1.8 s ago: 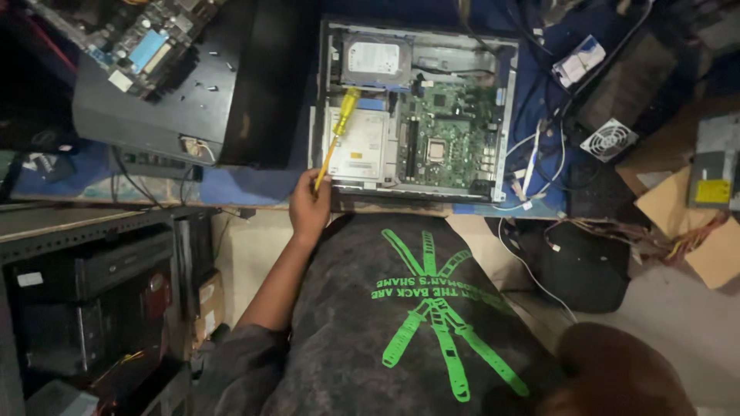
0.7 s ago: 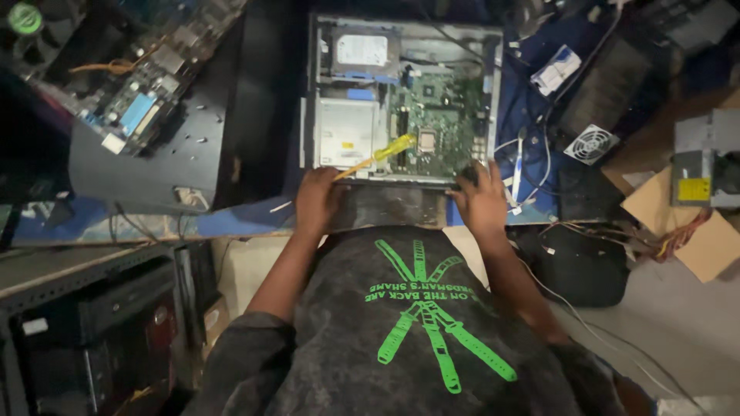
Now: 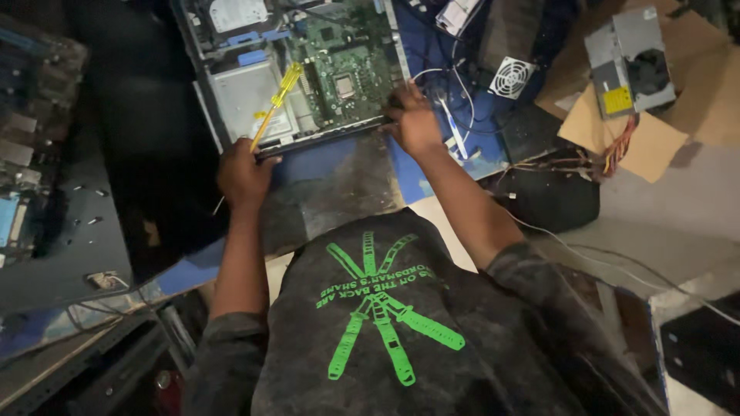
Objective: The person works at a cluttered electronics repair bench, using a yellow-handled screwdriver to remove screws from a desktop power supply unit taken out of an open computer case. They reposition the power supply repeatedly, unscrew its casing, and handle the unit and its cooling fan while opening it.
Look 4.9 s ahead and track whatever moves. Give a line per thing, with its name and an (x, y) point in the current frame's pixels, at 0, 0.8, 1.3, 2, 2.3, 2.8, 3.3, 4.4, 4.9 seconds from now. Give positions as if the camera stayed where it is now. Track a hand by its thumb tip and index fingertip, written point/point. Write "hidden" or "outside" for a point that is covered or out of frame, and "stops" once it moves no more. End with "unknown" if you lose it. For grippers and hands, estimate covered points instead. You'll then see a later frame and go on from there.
yellow-handled screwdriver: (265, 125) (286, 195) (300, 185) (301, 183) (324, 169) (307, 167) (305, 180) (318, 184) (355, 205)
grey power supply unit with fan and wires: (629, 64) (625, 66) (629, 59) (610, 103) (506, 156) (365, 202) (336, 203) (336, 198) (296, 230)
left hand: (279, 160)/(254, 149) (281, 216)/(271, 218) (293, 205)/(287, 206) (303, 202)/(296, 206) (322, 196)/(317, 198) (333, 202)/(314, 192) (322, 215)/(304, 202) (327, 213)/(308, 201) (328, 232)/(326, 221)
right hand: (383, 132)/(383, 111) (605, 111)/(675, 72) (601, 108)/(667, 72) (589, 149)/(665, 129) (503, 200)/(568, 171) (402, 220)/(406, 170) (374, 210)/(368, 169) (376, 208)/(372, 159) (393, 178)/(392, 174)

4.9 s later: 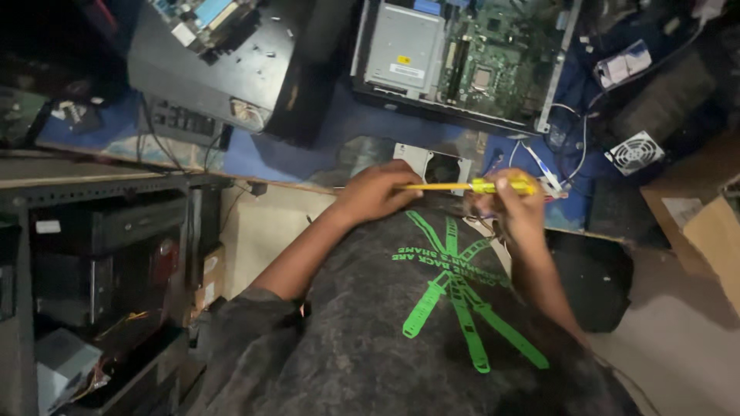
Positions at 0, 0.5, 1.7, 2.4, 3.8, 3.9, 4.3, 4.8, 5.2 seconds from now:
yellow-handled screwdriver: (451, 186) (516, 191) (508, 189) (514, 185) (488, 183) (485, 181) (481, 179) (452, 168) (405, 146)
grey power supply unit with fan and wires: (431, 170) (431, 170) (431, 170) (431, 170) (424, 174) (423, 173) (422, 174) (420, 175) (417, 176)
left hand: (416, 196)/(417, 186) (257, 83)/(246, 68) (301, 108)/(296, 110) (368, 141)/(375, 139) (400, 180)/(390, 140) (398, 182)/(390, 143) (396, 182)/(389, 144) (397, 181)/(394, 137) (414, 152)/(419, 144)
right hand: (499, 181)/(497, 177) (605, 196)/(589, 203) (610, 201)/(588, 206) (623, 209)/(590, 212) (530, 195)/(536, 193) (525, 193)/(533, 191) (516, 189)/(523, 187) (463, 181)/(482, 169) (408, 159)/(422, 125)

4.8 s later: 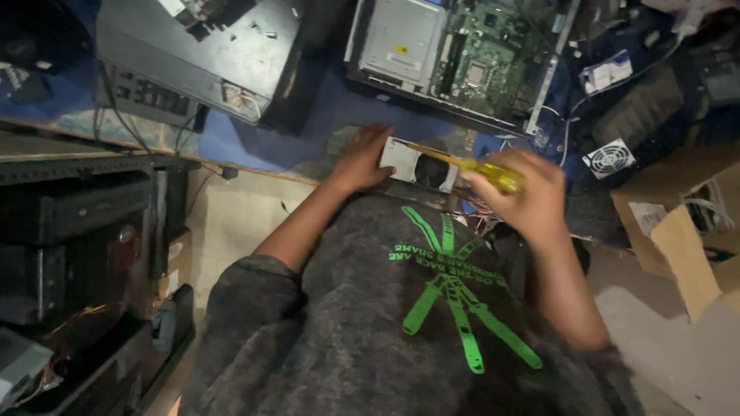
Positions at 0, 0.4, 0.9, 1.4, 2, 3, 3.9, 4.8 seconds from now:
yellow-handled screwdriver: (460, 163) (427, 142) (447, 137) (499, 164) (483, 177) (514, 183) (512, 177) (508, 178)
left hand: (393, 170)/(392, 124) (416, 142)/(422, 134) (420, 136)/(440, 121) (391, 134)/(396, 120) (393, 144)/(393, 133) (388, 130)/(392, 122) (381, 123)/(382, 114) (374, 119)/(379, 114)
right hand: (471, 176)/(490, 165) (428, 156)/(446, 121) (457, 162)/(476, 113) (533, 186)/(545, 170) (508, 198)/(520, 183) (560, 210)/(573, 197) (562, 208)/(575, 193) (559, 213)/(571, 197)

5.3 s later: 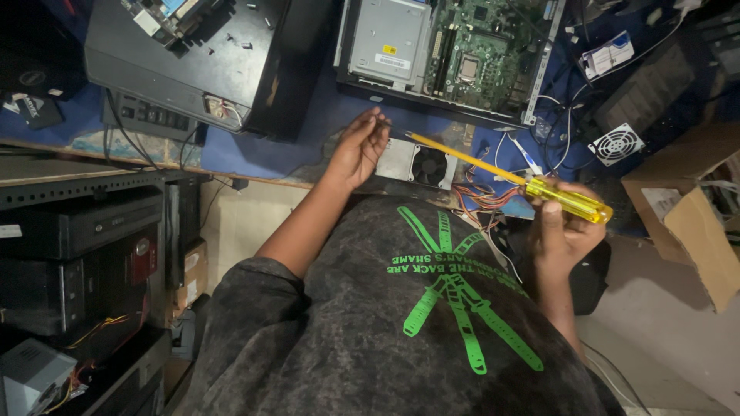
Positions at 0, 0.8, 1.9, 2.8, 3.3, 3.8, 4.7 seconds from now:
yellow-handled screwdriver: (499, 172) (495, 171) (499, 166) (454, 148) (445, 148) (442, 147) (431, 134)
left hand: (372, 122)/(377, 111) (368, 121)/(369, 112) (387, 134)/(393, 122) (383, 142)/(410, 134) (379, 150)/(407, 137) (379, 152)/(406, 137) (412, 144)/(409, 139)
right hand: (551, 201)/(562, 184) (546, 203)/(560, 186) (550, 196)/(562, 180) (465, 157)/(480, 135) (453, 159)/(468, 137) (449, 159)/(463, 139) (423, 141)/(452, 118)

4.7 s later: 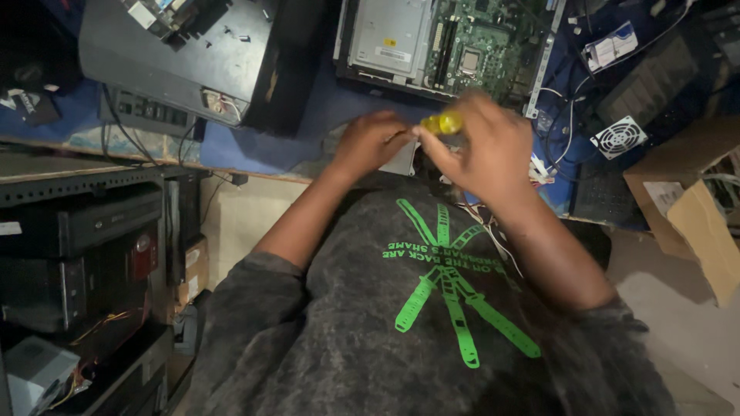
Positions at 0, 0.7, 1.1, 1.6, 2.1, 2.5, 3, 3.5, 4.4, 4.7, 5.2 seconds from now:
yellow-handled screwdriver: (429, 125) (435, 128) hidden hidden hidden hidden hidden hidden hidden hidden (498, 136)
grey power supply unit with fan and wires: (414, 161) (416, 160) (417, 161) (414, 155) (417, 155) (416, 154) (413, 153) (419, 151) (421, 147) stops
left hand: (410, 137)/(407, 132) (413, 136)/(415, 129) (420, 137)/(421, 124) (396, 162)/(399, 124) (383, 170)/(385, 125) (383, 172)/(384, 126) (386, 170)/(385, 122) (388, 168)/(386, 120) (391, 165)/(390, 119) (392, 161)/(391, 116) (389, 161)/(393, 108)
right hand: (420, 132)/(449, 108) (422, 138)/(451, 112) (419, 114)/(461, 126) (421, 121)/(468, 136) (453, 125)/(457, 122) (437, 122)/(435, 113) (433, 121)/(439, 115) (439, 118)/(441, 112) (449, 126)/(457, 116) (455, 125)/(467, 114) (539, 170)/(538, 184)

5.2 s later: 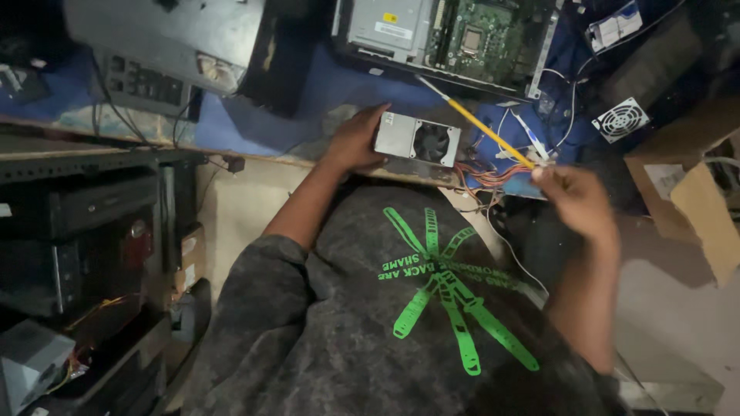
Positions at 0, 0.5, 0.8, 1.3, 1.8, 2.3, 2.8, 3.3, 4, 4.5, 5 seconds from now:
yellow-handled screwdriver: (495, 136) (517, 154) (522, 143) (530, 140) (532, 134) (520, 136) (517, 108) (479, 123) (474, 59) outside outside
grey power supply unit with fan and wires: (417, 140) (428, 140) (426, 137) (438, 113) (436, 115) (435, 119) (441, 119) (439, 129) (426, 127) (421, 124) (416, 123)
left hand: (382, 159)/(386, 104) (396, 164)/(395, 114) (399, 159)/(393, 111) (426, 134)/(432, 91) (461, 139)/(471, 96) (454, 135)/(468, 102) (464, 138)/(478, 101) (458, 150)/(481, 117) (452, 145)/(474, 108) (444, 150)/(463, 110) (447, 153)/(451, 113)
right hand: (537, 173)/(536, 187) (546, 185)/(534, 200) (552, 172)/(540, 190) (557, 166)/(543, 181) (562, 163)/(546, 179) (548, 164)/(536, 177) (513, 163)/(514, 155) (488, 145)/(487, 143) (466, 99)/(468, 86) (297, 2)/outside outside

